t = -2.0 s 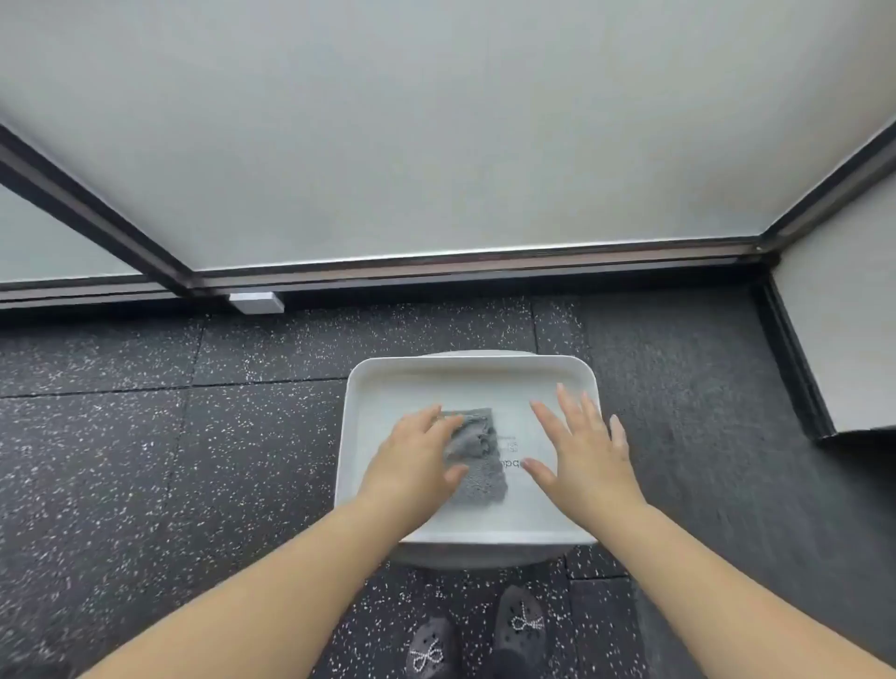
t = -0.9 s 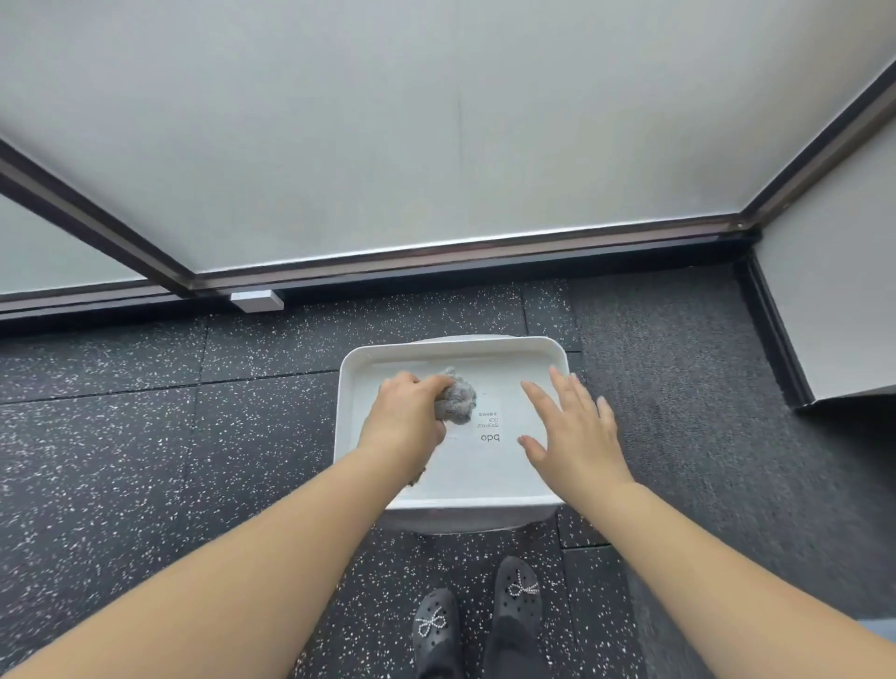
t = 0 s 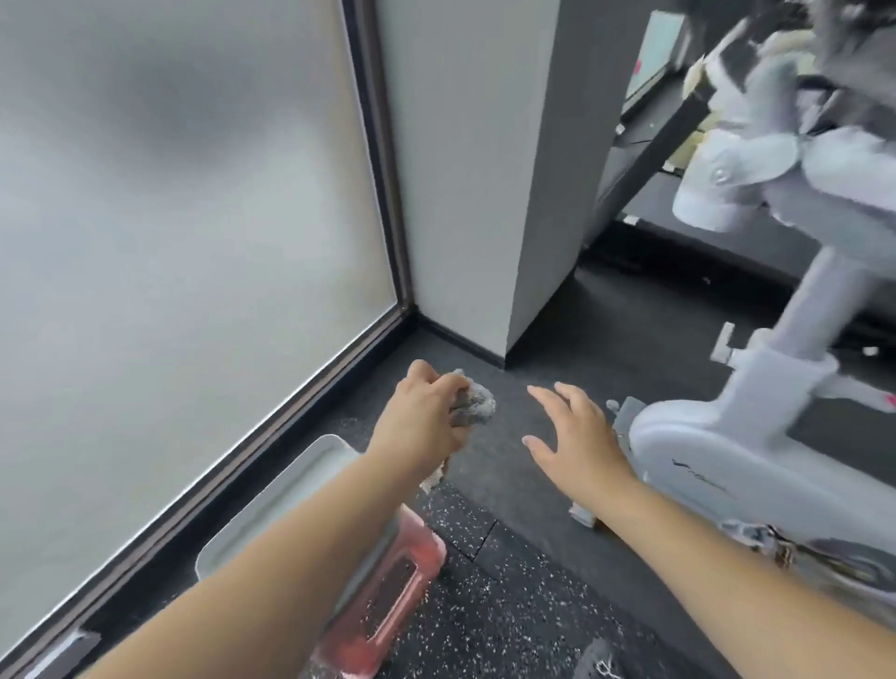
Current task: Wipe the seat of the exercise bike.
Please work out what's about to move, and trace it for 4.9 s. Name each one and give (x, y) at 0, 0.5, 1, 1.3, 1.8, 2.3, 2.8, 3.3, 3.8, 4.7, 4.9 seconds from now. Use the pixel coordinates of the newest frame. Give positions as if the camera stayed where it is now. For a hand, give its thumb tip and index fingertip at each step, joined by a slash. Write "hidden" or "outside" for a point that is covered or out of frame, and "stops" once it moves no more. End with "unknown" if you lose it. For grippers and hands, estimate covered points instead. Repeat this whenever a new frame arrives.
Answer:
gray rag: (468, 405) outside outside outside outside outside outside outside outside outside outside
left hand: (461, 428)/(466, 385) outside outside outside outside outside outside outside outside outside outside
right hand: (527, 433)/(534, 384) outside outside outside outside outside outside outside outside outside outside

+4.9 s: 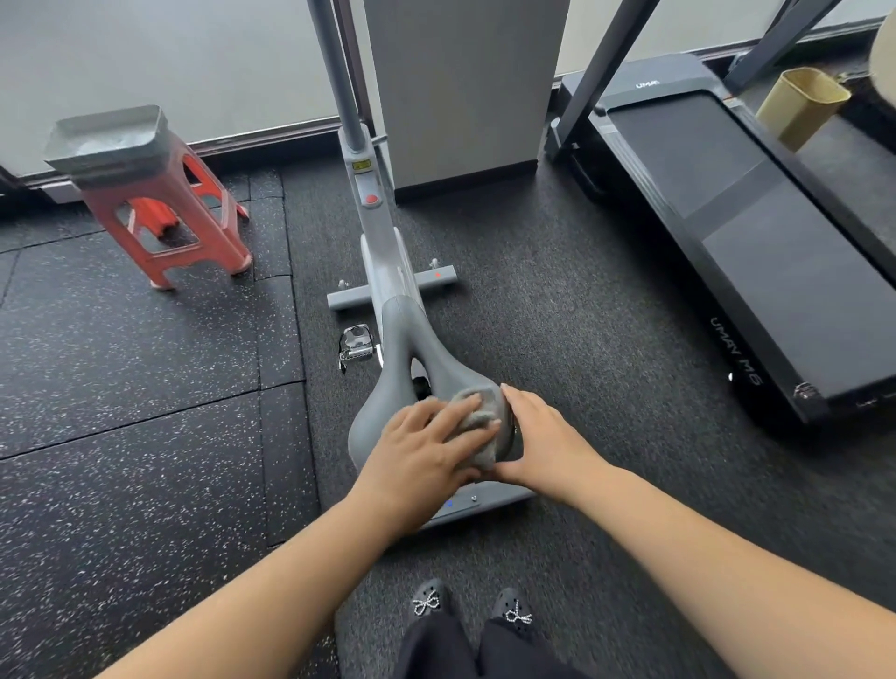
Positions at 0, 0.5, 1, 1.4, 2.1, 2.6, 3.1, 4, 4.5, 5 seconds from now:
gray rag: (479, 424) (410, 369) (389, 315) (422, 315) (458, 316) (483, 343) (475, 382) (431, 463) (388, 440) (436, 447)
left hand: (480, 471)/(489, 425) (440, 404)/(438, 364) (419, 327)/(400, 293) (443, 314)/(435, 300) (467, 325)/(471, 311) (495, 339)/(490, 346) (492, 422)/(503, 410) (414, 511)/(443, 488) (374, 479)/(402, 446) (415, 498)/(454, 472)
right hand: (474, 468)/(501, 380) (473, 472)/(502, 378) (472, 472)/(501, 374) (475, 473)/(497, 372) (474, 476)/(497, 374) (474, 476)/(500, 376) (486, 471)/(522, 366) (473, 483)/(498, 381) (471, 453)/(479, 373) (492, 479)/(488, 376)

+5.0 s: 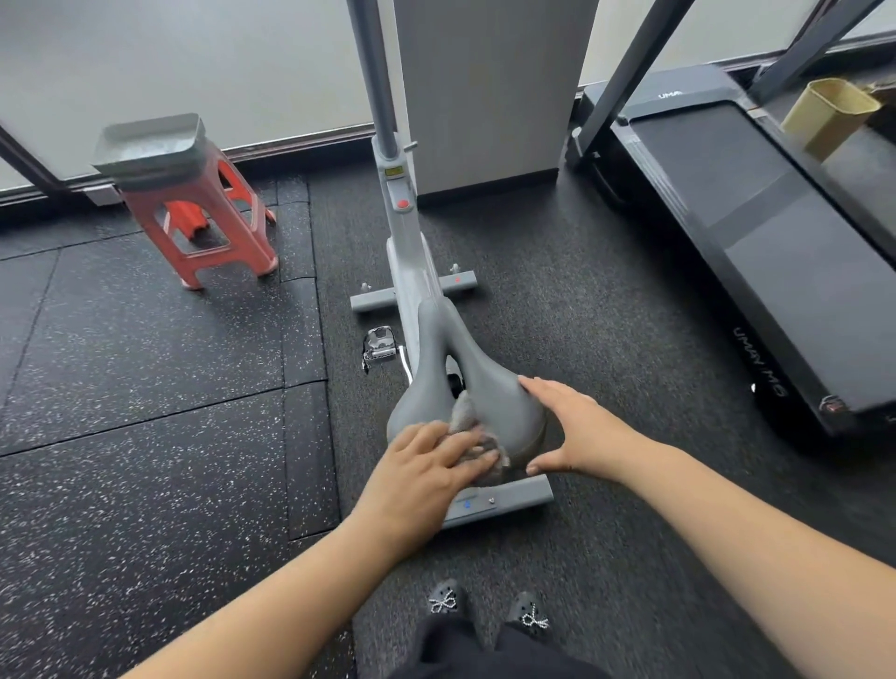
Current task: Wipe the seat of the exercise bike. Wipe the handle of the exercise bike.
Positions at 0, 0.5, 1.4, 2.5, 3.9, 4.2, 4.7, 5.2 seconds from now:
gray rag: (472, 440) (427, 409) (463, 303) (450, 398) (590, 160) (558, 79) outside outside
left hand: (453, 486)/(488, 464) (405, 440)/(430, 402) (479, 321)/(476, 321) (445, 435)/(460, 412) (592, 154)/(583, 165) (560, 69)/(556, 81) outside outside
right hand: (525, 473)/(521, 374) (517, 434)/(532, 354) (466, 426)/(492, 350) (481, 443)/(504, 361) (673, 154)/(663, 141) (618, 65)/(607, 54) outside outside

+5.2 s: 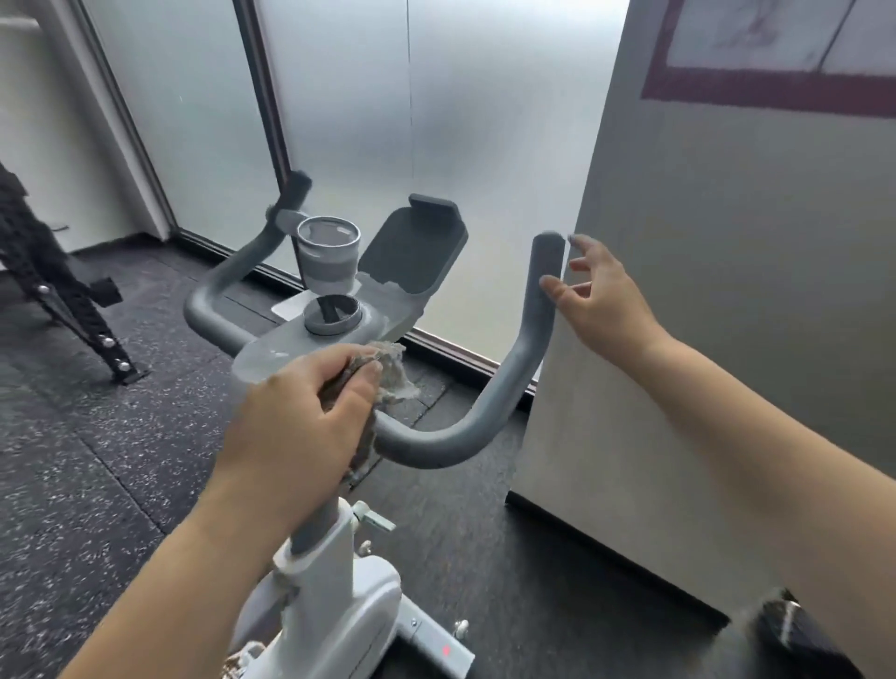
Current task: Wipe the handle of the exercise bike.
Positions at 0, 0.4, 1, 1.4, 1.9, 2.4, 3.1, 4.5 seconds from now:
gray rag: (379, 385) (418, 330) (521, 365) (551, 244) (527, 264) (512, 381) (473, 428) (366, 417)
left hand: (372, 363)/(387, 361) (419, 307)/(430, 293) (498, 410)/(520, 341) (571, 266)/(539, 215) (521, 255)/(513, 220) (516, 395)/(488, 392) (476, 458)/(473, 404) (345, 431)/(392, 380)
right hand: (544, 274)/(568, 234) (527, 257)/(529, 231) (530, 262)/(528, 232) (581, 264)/(535, 228) (586, 255)/(543, 226) (549, 260)/(543, 223) (525, 298)/(545, 221) (468, 375)/(546, 321)

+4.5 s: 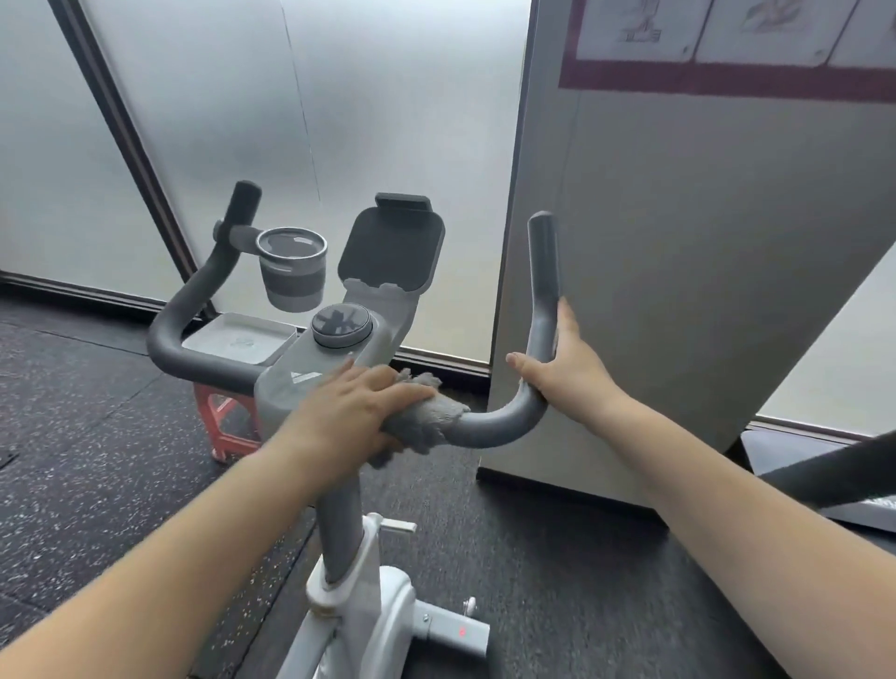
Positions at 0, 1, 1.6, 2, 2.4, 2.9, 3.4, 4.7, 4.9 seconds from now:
gray rag: (423, 416) (483, 424) (324, 389) (260, 366) (320, 379) (348, 383) (309, 374) (331, 340) (287, 285)
left hand: (405, 434)/(439, 374) (468, 462)/(479, 397) (343, 406)/(365, 340) (265, 349)/(281, 333) (326, 409)/(338, 384) (352, 420)/(367, 398) (305, 400)/(335, 366) (341, 360)/(364, 331) (293, 290)/(293, 295)
right hand: (508, 353)/(560, 291) (514, 352)/(559, 300) (527, 349)/(562, 303) (526, 350)/(562, 303) (524, 348)/(560, 303) (523, 350)/(561, 305) (347, 427)/(375, 398) (358, 433)/(386, 414) (358, 433)/(380, 413)

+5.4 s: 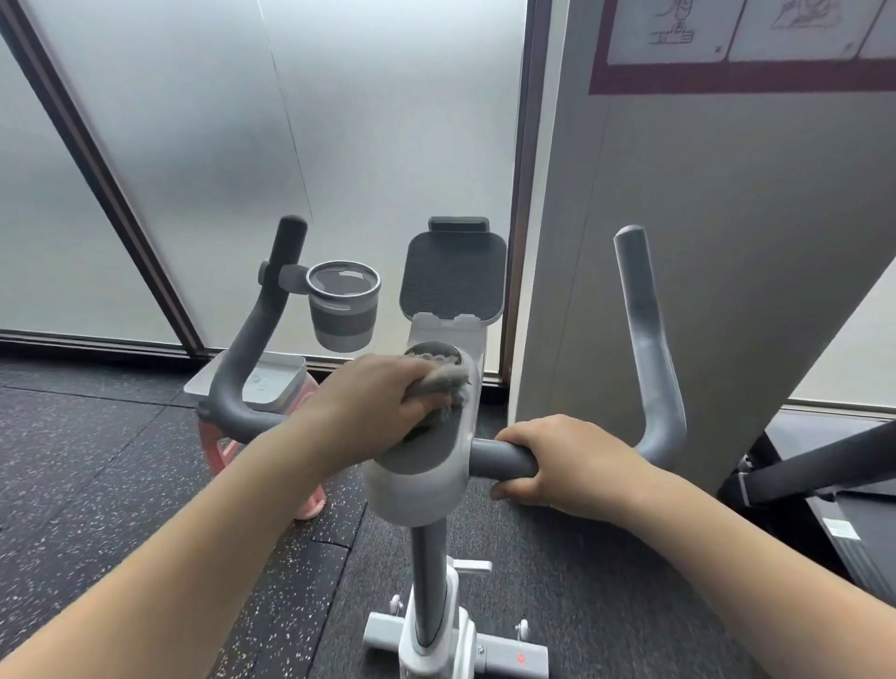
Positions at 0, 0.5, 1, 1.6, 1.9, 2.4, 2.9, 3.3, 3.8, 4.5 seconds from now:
gray rag: (438, 385) (439, 375) (438, 422) (334, 431) (259, 419) (310, 411) (322, 420) (232, 349) (252, 358) (302, 229)
left hand: (438, 391)/(441, 383) (456, 408)/(469, 359) (471, 462)/(465, 407) (366, 453)/(364, 402) (280, 445)/(288, 401) (323, 420)/(316, 420) (328, 423)/(318, 425) (247, 351)/(223, 354) (272, 373)/(230, 356) (315, 226)/(268, 187)
right hand: (485, 490)/(494, 458) (486, 488)/(498, 455) (487, 488)/(499, 455) (388, 510)/(389, 415) (384, 519)/(378, 424) (384, 518)/(377, 426) (383, 517)/(377, 425) (384, 518)/(375, 426) (381, 520)/(374, 426) (373, 514)/(369, 427)

